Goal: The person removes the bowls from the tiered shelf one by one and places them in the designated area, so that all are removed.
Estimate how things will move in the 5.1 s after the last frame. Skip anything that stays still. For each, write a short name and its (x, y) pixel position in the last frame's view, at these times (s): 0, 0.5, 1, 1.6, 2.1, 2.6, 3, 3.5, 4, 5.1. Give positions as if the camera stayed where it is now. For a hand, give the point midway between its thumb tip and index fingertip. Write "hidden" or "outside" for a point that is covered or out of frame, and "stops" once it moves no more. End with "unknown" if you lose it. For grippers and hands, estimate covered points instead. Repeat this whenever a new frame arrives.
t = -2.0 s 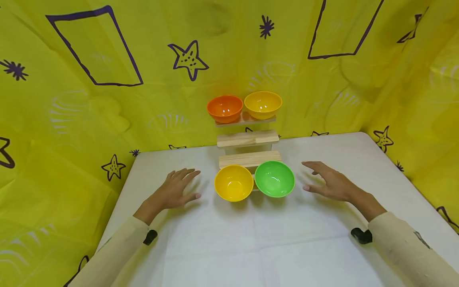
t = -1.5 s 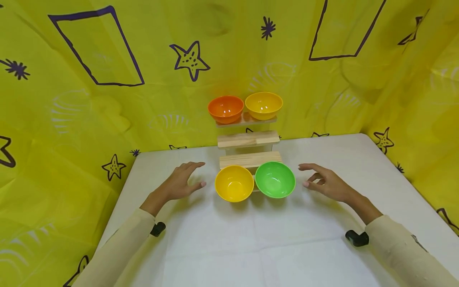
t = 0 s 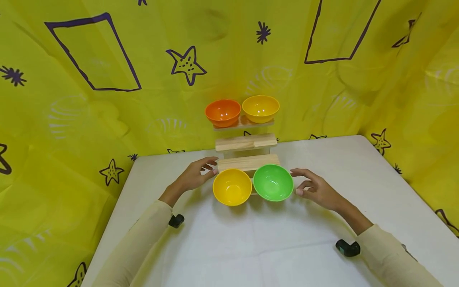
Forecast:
green plastic bowl: (273, 183) (273, 183) (273, 183) (273, 183) (273, 183) (273, 183) (273, 183) (273, 183) (274, 184) (282, 189)
right hand: (298, 182) (298, 182) (297, 182) (293, 181) (288, 184) (285, 184) (283, 183) (281, 184) (282, 184) (291, 190)

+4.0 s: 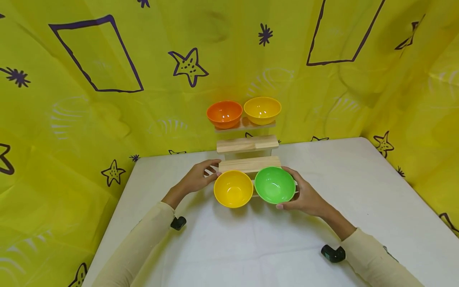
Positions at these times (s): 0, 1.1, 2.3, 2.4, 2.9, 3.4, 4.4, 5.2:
green plastic bowl: (275, 186) (284, 191) (285, 210) (284, 211) (277, 221) (267, 230) (241, 244) (216, 248)
right hand: (283, 186) (293, 192) (294, 210) (293, 212) (286, 221) (276, 228) (249, 242) (224, 243)

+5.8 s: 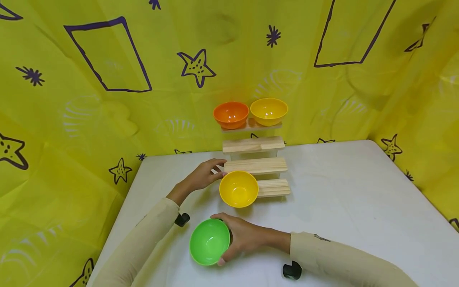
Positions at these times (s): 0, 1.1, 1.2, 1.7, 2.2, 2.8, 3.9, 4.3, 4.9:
right hand: (218, 239) (216, 240) (218, 240) (232, 242) (259, 247) (274, 207) (256, 189) (252, 188) (246, 188)

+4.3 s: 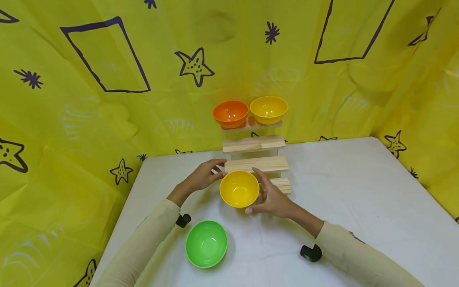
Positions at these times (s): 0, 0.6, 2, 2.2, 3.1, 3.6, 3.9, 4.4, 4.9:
yellow plastic bowl: (240, 189) (240, 189) (247, 194) (249, 195) (255, 195) (258, 196) (259, 197) (260, 198) (259, 202)
right hand: (252, 188) (247, 188) (252, 195) (254, 195) (261, 196) (264, 198) (265, 199) (266, 200) (266, 203)

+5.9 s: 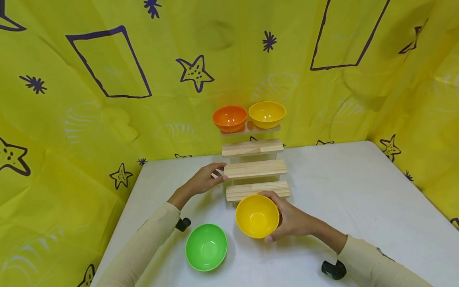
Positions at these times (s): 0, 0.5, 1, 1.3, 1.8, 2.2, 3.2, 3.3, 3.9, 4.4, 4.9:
yellow plastic bowl: (257, 216) (255, 224) (253, 230) (251, 233) (249, 236) (248, 237) stops
right hand: (264, 217) (263, 224) (261, 228) (259, 232) (256, 235) (256, 237) (256, 240) (256, 240) (257, 237) (262, 223) (277, 192)

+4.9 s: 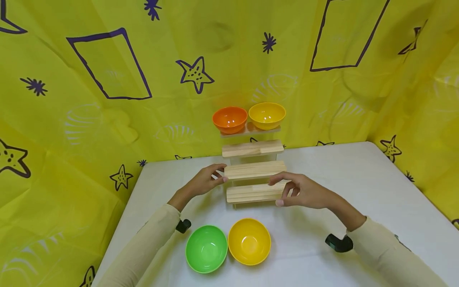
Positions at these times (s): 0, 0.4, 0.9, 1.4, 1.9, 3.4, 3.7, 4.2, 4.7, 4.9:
yellow plastic bowl: (267, 116) (267, 116) (267, 116) (267, 116) (267, 116) (268, 116) (271, 116) (273, 119) (276, 131) (277, 136)
right hand: (277, 193) (286, 157) (290, 122) (288, 109) (281, 110) (275, 114) (278, 115) (281, 119) (283, 131) (285, 136)

